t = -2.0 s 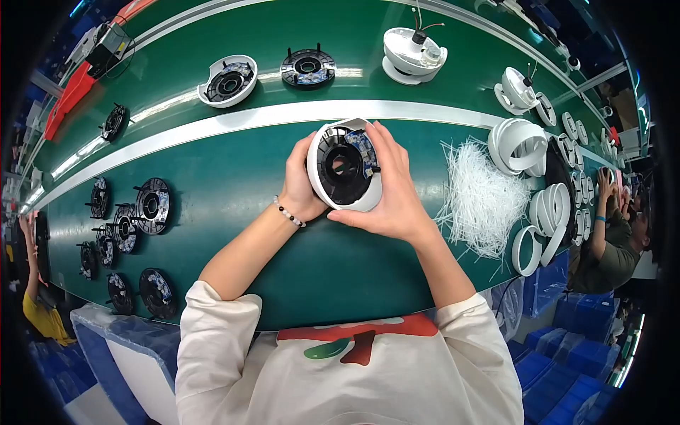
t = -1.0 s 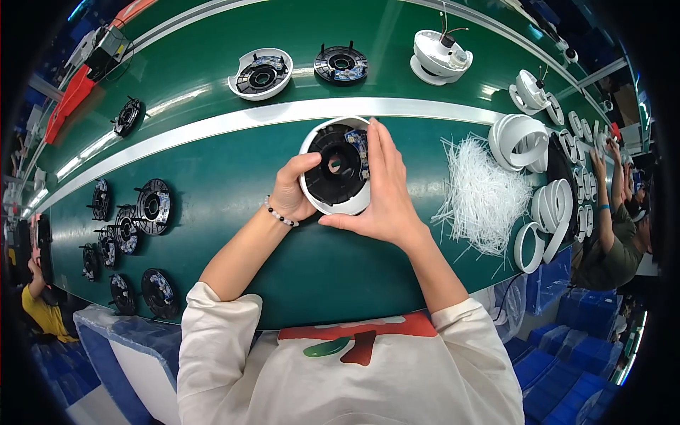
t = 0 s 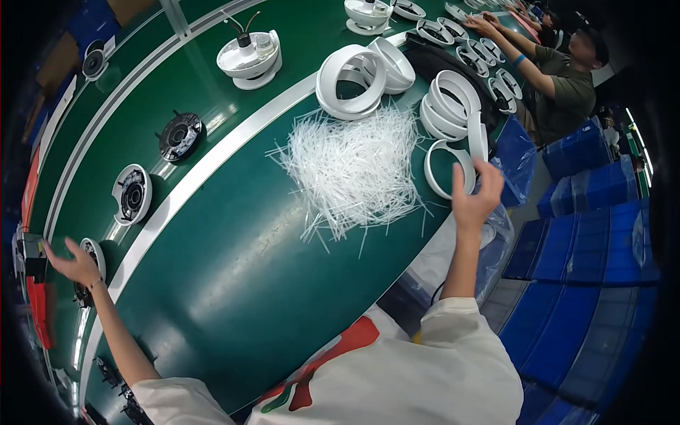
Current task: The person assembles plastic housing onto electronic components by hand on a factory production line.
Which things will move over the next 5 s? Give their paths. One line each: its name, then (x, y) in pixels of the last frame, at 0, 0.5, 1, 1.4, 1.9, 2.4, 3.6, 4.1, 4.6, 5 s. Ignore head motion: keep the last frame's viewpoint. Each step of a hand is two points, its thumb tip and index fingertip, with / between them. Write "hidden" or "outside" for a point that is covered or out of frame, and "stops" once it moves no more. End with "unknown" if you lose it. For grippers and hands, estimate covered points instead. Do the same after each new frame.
black disc with circuit board: (181, 136) (222, 108) (202, 170) (179, 219) (177, 227) (205, 254) (201, 293) (207, 295) (205, 296) (191, 303)
white plastic housing ring: (478, 143) (536, 142) (295, 279) (259, 269) (270, 263) (172, 307) (182, 315) (189, 320) (190, 314) (182, 316)
left hand: (63, 235)/(45, 238) (215, 106)/(201, 95) (189, 175)/(182, 169) (172, 234)/(155, 217) (179, 242)/(159, 224) (221, 260)/(183, 239) (183, 285)/(199, 244) (179, 267)/(205, 241) (162, 282)/(205, 239) (168, 290)/(190, 254)
right hand: (458, 166)/(476, 158) (523, 160)/(525, 159) (346, 294)/(338, 290) (285, 299)/(289, 294) (300, 281)/(274, 222) (229, 280)/(229, 184) (228, 306)/(221, 211) (235, 320)/(201, 241) (230, 321)/(216, 227) (218, 321)/(204, 236)

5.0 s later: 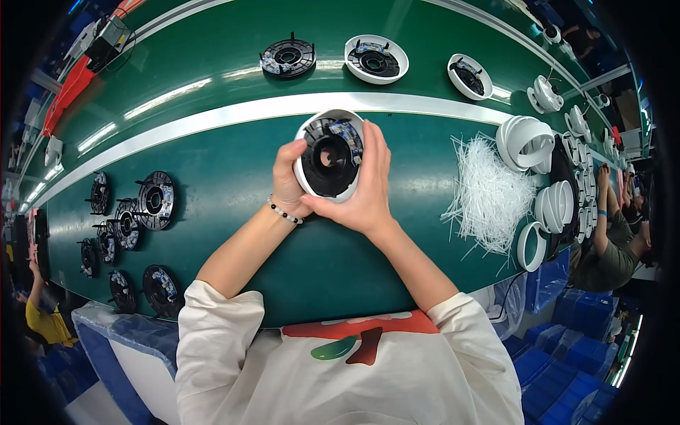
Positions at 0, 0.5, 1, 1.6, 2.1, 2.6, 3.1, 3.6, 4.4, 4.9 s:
black disc with circuit board: (331, 157) (208, 72) (230, 45) stops
white plastic housing ring: (331, 156) (210, 69) (230, 42) stops
black disc with circuit board: (288, 58) (288, 58) (288, 58) (280, 52) (306, 97) (298, 118) (339, 152) (307, 167) (315, 170) (317, 110)
white plastic housing ring: (531, 246) (531, 246) (535, 246) (353, 238) (368, 210) (373, 186) (347, 152) (344, 160) (308, 170) (315, 106)
left hand: (299, 135)/(338, 127) (168, 83)/(183, 71) (275, 16)/outside (270, 44)/(267, 34) (288, 103)/(283, 87) (299, 139)/(283, 102) (338, 199)/(330, 128) (265, 128)/(317, 113) (252, 127)/(323, 130) (268, 106)/(290, 92)
right hand: (307, 197)/(371, 123) (543, 233)/(564, 229) (524, 255)/(525, 254) (373, 281)/(375, 279) (360, 251)/(353, 175) (358, 218)/(381, 141) (333, 173)/(376, 113) (342, 187)/(374, 110) (304, 221)/(322, 110) (365, 187)/(395, 108)

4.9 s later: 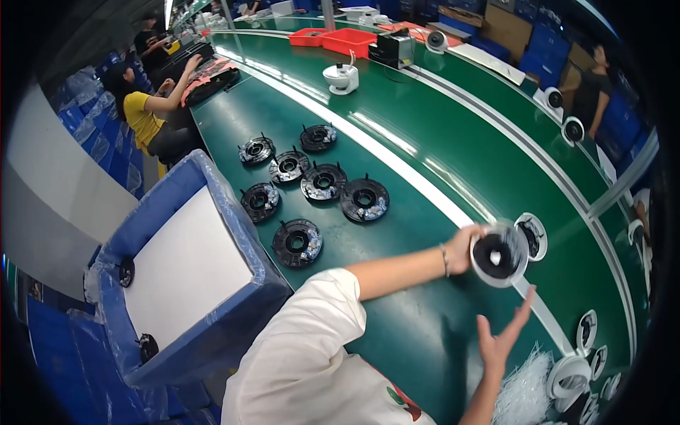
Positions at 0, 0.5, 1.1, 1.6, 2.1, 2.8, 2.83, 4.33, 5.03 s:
black disc with circuit board: (496, 256) (477, 178) (508, 206) stops
white plastic housing ring: (499, 254) (480, 178) (509, 205) stops
black disc with circuit board: (364, 200) (364, 200) (364, 200) (403, 187) (455, 229) (456, 245) (456, 247) (450, 260) (446, 249)
white plastic housing ring: outside outside outside (591, 391) (454, 300) (474, 247) (472, 245) (458, 239) (456, 225)
left hand: (484, 230)/(498, 234) (453, 149)/(454, 144) (391, 139)/(397, 129) (394, 182)/(403, 162) (454, 214)/(465, 196) (455, 228)/(453, 222) (456, 228)/(454, 223) (452, 211)/(473, 234) (446, 201)/(470, 220)
right hand: (486, 319)/(535, 293) outside (558, 420)/outside (572, 393)/(577, 392) (462, 341)/(456, 332) (457, 265)/(504, 254) (452, 261)/(500, 251) (435, 271)/(478, 230) (430, 253)/(483, 223)

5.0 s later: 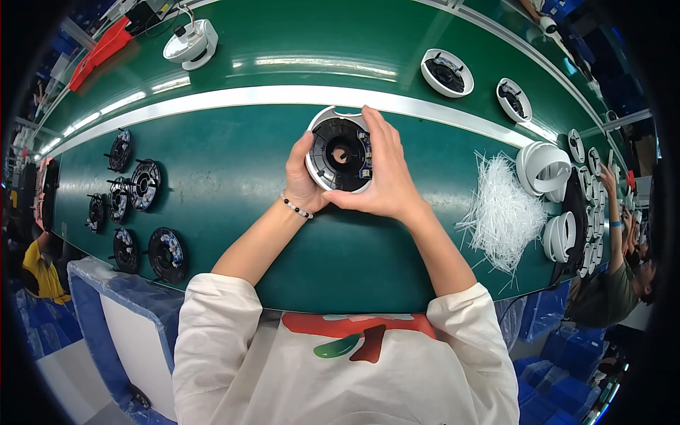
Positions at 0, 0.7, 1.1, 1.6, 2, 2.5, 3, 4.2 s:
black disc with circuit board: (342, 154) (306, 56) (352, 53) stops
white plastic housing ring: (340, 152) (314, 58) (388, 63) stops
black disc with circuit board: (146, 184) (146, 184) (146, 184) (97, 187) (171, 141) (251, 116) (261, 136) (273, 134)
white plastic housing ring: (566, 234) (539, 208) (536, 217) (484, 182) (398, 139) (297, 167) (279, 130) (276, 135)
left hand: (300, 125)/(347, 118) (286, 45)/(287, 46) (119, 83)/(121, 72) (113, 187)/(106, 162) (179, 133)/(173, 118) (250, 102)/(251, 93) (241, 120)/(251, 107) (225, 114)/(272, 108)
right hand: (334, 192)/(367, 110) (525, 190)/(540, 193) (535, 202)/(544, 205) (572, 209)/(571, 217) (418, 191)/(405, 180) (304, 195)/(296, 129) (259, 144)/(298, 101) (256, 158)/(282, 93)

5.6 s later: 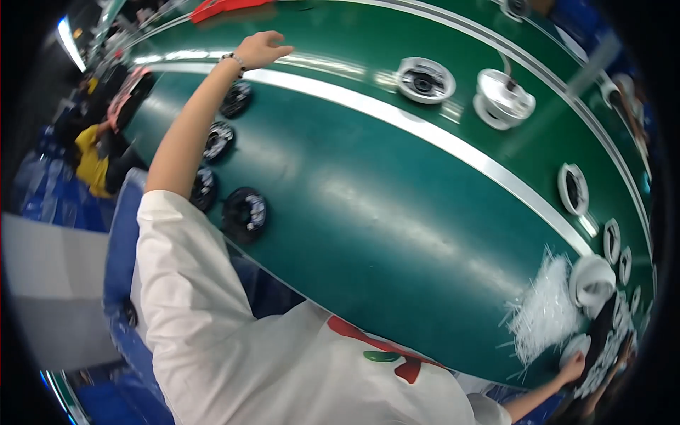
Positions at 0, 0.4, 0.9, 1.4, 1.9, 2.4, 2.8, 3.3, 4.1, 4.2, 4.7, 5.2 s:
black disc with circuit board: (236, 99) (246, 101) (277, 82) (398, 164) (412, 184) (423, 187) (423, 192) (414, 192) (410, 194) (407, 189) (361, 70) (382, 63)
white plastic housing ring: (577, 355) (620, 336) (431, 262) (436, 244) (459, 212) (438, 190) (435, 194) (414, 192) (409, 193) (406, 187) (365, 70) (383, 61)
white plastic housing ring: hidden (571, 346) (571, 346) (571, 346) (571, 346) (571, 346) (571, 346) (571, 346) (571, 346) (571, 346) (571, 346) (551, 369)
left hand: (285, 52)/(275, 40) (235, 96)/(216, 94) (275, 79)/(267, 63) (400, 149)/(402, 140) (419, 172)/(418, 169) (405, 145)/(442, 166) (409, 155)/(438, 168) (392, 154)/(427, 164) (390, 151)/(428, 168) (393, 157)/(424, 166) (343, 53)/(356, 58) (225, 71)/(235, 56)
right hand: (580, 348)/(580, 352) (611, 350)/(613, 350) (439, 299)/(440, 296) (422, 272)/(462, 221) (440, 230)/(487, 197) (420, 211)/(474, 171) (415, 220)/(466, 172) (395, 222)/(444, 161) (388, 224)/(440, 158) (383, 218)/(442, 159) (496, 247)/(520, 241) (554, 364)/(555, 371)

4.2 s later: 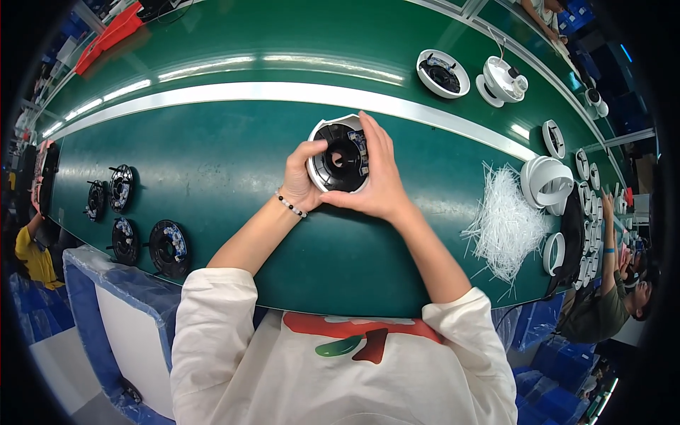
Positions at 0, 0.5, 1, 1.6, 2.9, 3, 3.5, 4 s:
black disc with circuit board: (340, 157) (259, 53) (397, 52) stops
white plastic housing ring: (339, 156) (262, 52) (400, 50) stops
black disc with circuit board: (169, 249) (169, 249) (169, 249) (139, 220) (259, 132) (267, 143) (237, 165) (230, 164)
white plastic housing ring: (554, 254) (554, 254) (544, 272) (312, 194) (307, 149) (274, 148) (218, 155) (206, 162)
left hand: (317, 130)/(351, 128) (233, 43)/(248, 43) (118, 106)/(124, 87) (151, 213)/(145, 198) (263, 140)/(254, 113) (272, 160)/(263, 120) (224, 124)/(275, 128) (218, 133)/(262, 132)
right hand: (327, 196)/(368, 116) (452, 184)/(475, 171) (546, 267)/(549, 272) (352, 238)/(354, 231) (316, 176)/(369, 114) (292, 171)/(350, 113) (235, 196)/(299, 116) (225, 204)/(265, 123)

